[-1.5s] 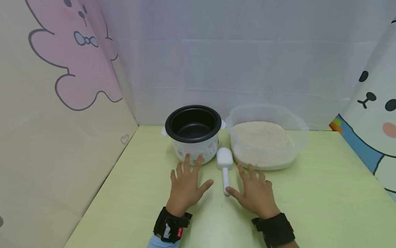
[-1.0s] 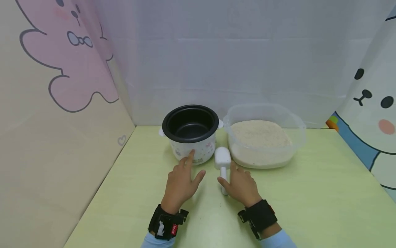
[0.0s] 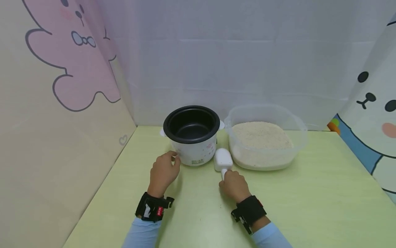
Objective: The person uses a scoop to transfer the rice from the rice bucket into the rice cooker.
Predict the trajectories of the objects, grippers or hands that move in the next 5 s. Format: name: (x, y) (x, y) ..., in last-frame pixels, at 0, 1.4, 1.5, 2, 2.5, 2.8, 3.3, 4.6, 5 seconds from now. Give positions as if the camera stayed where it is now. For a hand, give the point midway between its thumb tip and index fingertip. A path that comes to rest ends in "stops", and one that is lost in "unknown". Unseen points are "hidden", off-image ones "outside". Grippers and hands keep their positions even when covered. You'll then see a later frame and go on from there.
white plastic rice scoop: (223, 164) (224, 164) (224, 163) (225, 144) (231, 133) (236, 127) (253, 118) (272, 130) (265, 135)
left hand: (177, 157) (162, 129) stops
right hand: (225, 182) (230, 177) (230, 176) (233, 159) (239, 149) (243, 141) (258, 131) (274, 143) (271, 144)

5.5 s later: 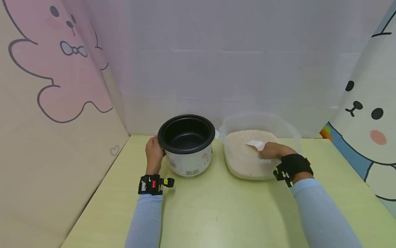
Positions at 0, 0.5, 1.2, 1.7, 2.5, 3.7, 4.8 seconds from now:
white plastic rice scoop: (256, 145) (255, 147) (250, 148) (247, 145) (251, 131) (219, 113) (210, 112)
right hand: (262, 155) (260, 156) (255, 155) (252, 149) (257, 138) (221, 123) (214, 126)

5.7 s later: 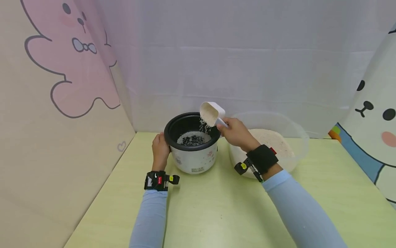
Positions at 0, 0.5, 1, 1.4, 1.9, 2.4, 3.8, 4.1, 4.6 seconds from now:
white plastic rice scoop: (213, 115) (211, 115) (209, 115) (209, 115) (210, 116) (210, 117) (236, 116) (242, 120) (252, 128)
right hand: (219, 129) (217, 130) (215, 130) (216, 130) (217, 130) (219, 131) (242, 131) (249, 135) (260, 142)

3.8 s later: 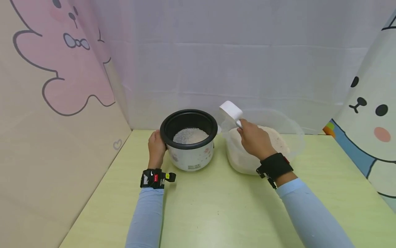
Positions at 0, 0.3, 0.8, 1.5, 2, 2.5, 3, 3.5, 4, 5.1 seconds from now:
white plastic rice scoop: (232, 114) (238, 118) (248, 126) (250, 138) (248, 141) (247, 142) (244, 144) (242, 143) (240, 138) (246, 125)
right hand: (238, 128) (245, 132) (256, 139) (256, 149) (256, 149) (254, 149) (251, 150) (248, 151) (245, 144) (250, 133)

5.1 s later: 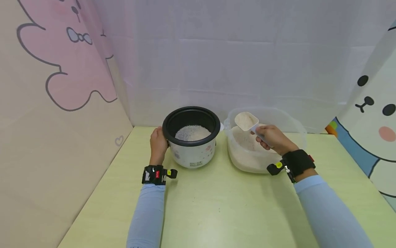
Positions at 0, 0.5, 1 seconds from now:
white plastic rice scoop: (249, 123) (248, 114) (229, 107)
right hand: (253, 131) (250, 122) (232, 117)

